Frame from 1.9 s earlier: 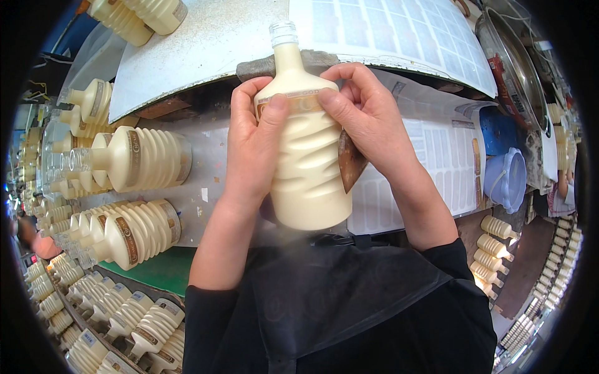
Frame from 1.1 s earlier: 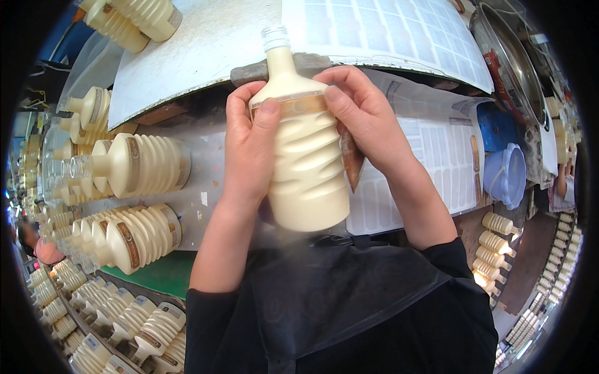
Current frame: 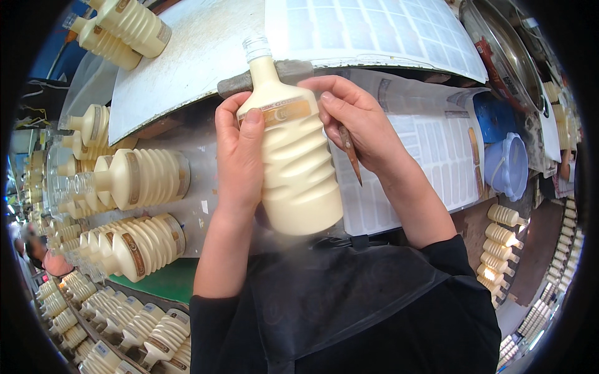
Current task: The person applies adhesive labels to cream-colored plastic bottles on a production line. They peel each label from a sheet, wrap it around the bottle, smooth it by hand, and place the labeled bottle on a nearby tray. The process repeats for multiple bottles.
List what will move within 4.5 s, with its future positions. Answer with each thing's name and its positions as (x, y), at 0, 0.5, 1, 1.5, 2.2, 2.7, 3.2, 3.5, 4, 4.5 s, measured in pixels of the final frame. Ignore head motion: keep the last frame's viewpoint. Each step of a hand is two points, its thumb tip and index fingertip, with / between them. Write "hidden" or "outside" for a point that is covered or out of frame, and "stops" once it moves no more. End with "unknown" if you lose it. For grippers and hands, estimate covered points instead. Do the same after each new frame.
cream ribbed bottle with gold label: (293, 152) (290, 152) (291, 153) (287, 153) (290, 152) (297, 152) (295, 152) (294, 153) (299, 153) (307, 152)
flat brown scraper: (349, 151) (338, 162) (337, 158) (339, 159) (339, 159) (354, 152) (348, 154) (345, 155) (361, 154) (362, 157)
left hand: (251, 107)/(251, 95) (229, 107)/(252, 93) (229, 108)/(257, 97) (240, 110)/(262, 98) (237, 114)/(263, 99) (293, 138)/(262, 104) (259, 113)/(269, 101) (260, 113)/(270, 100) (299, 148)/(271, 109) (306, 149)/(265, 109)
right hand: (318, 93)/(300, 89) (310, 94)/(302, 88) (304, 96)/(302, 91) (299, 100)/(303, 92) (299, 106)/(309, 94) (313, 97)/(313, 92) (304, 104)/(310, 98) (299, 105)/(307, 97) (332, 90)/(317, 99) (335, 90)/(317, 102)

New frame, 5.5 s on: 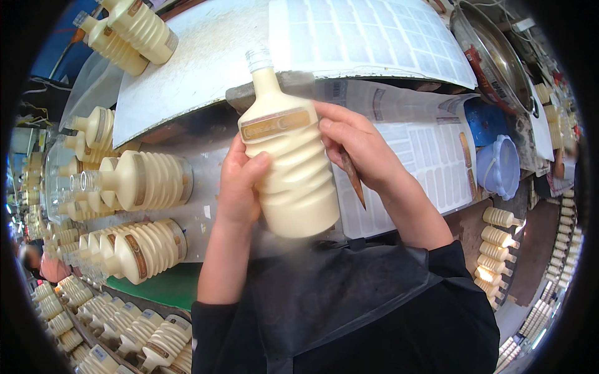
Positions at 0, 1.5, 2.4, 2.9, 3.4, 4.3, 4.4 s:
flat brown scraper: (352, 174) (345, 163) (342, 161) (344, 108) (342, 119) (291, 100) (313, 92)
left hand: (264, 151)/(265, 122) (242, 112)/(278, 109) (243, 115)/(280, 112) (249, 116)/(268, 107) (248, 118)/(267, 107) (265, 114)/(268, 106) (258, 114)/(267, 108)
right hand: (321, 117)/(296, 106) (310, 104)/(299, 108) (310, 105)/(300, 105) (348, 82)/(334, 80) (342, 110)/(344, 90) (294, 96)/(293, 62) (312, 86)/(317, 59)

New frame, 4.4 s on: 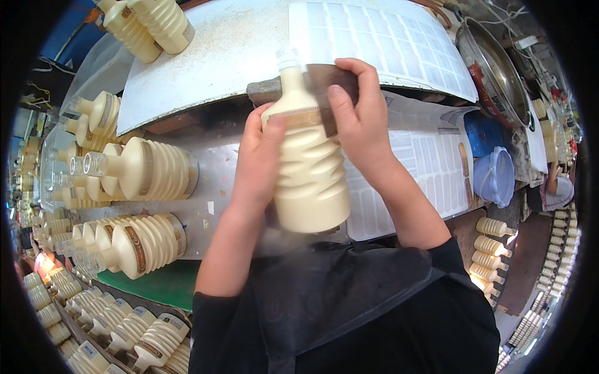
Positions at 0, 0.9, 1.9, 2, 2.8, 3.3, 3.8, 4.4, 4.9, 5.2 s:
flat brown scraper: (331, 94) (300, 91) (319, 88) (318, 91) (315, 93) (316, 90) (288, 80) (324, 90) (349, 90) (350, 97)
left hand: (276, 111)/(281, 106) (271, 121)/(292, 107) (287, 100)/(292, 105) (284, 106)/(292, 108) (282, 112)/(292, 102) (284, 118)/(292, 102) (255, 118)/(290, 101) (281, 105)/(298, 103) (265, 114)/(280, 106) (303, 152)/(286, 128)
right hand: (332, 88)/(338, 64) (307, 88)/(308, 57) (319, 79)/(323, 54) (318, 84)/(324, 59) (316, 87)/(321, 60) (317, 79)/(320, 52) (293, 84)/(292, 54) (326, 87)/(331, 55) (354, 86)/(360, 64) (319, 162)/(305, 151)

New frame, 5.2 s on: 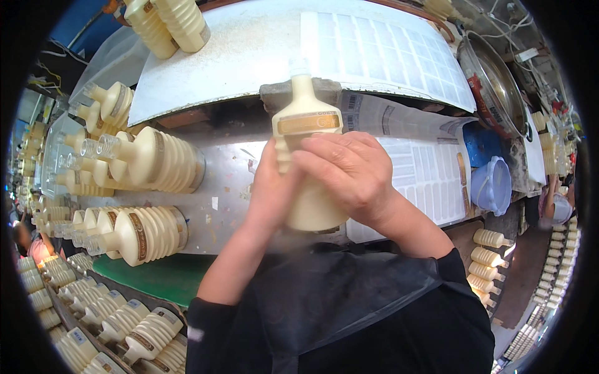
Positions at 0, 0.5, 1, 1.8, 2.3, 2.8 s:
flat brown scraper: (355, 103) (357, 113) (359, 124) (356, 123) (338, 117) (314, 110)
left hand: (308, 151)/(293, 130) (303, 166)/(285, 136) (322, 172)/(281, 113) (315, 172)/(264, 122) (302, 166)/(279, 132) (307, 170)/(274, 123)
right hand: (324, 160)/(311, 148) (262, 160)/(262, 158) (355, 109)/(359, 96) (355, 117)/(359, 106) (276, 163)/(277, 159) (322, 119)/(327, 99)

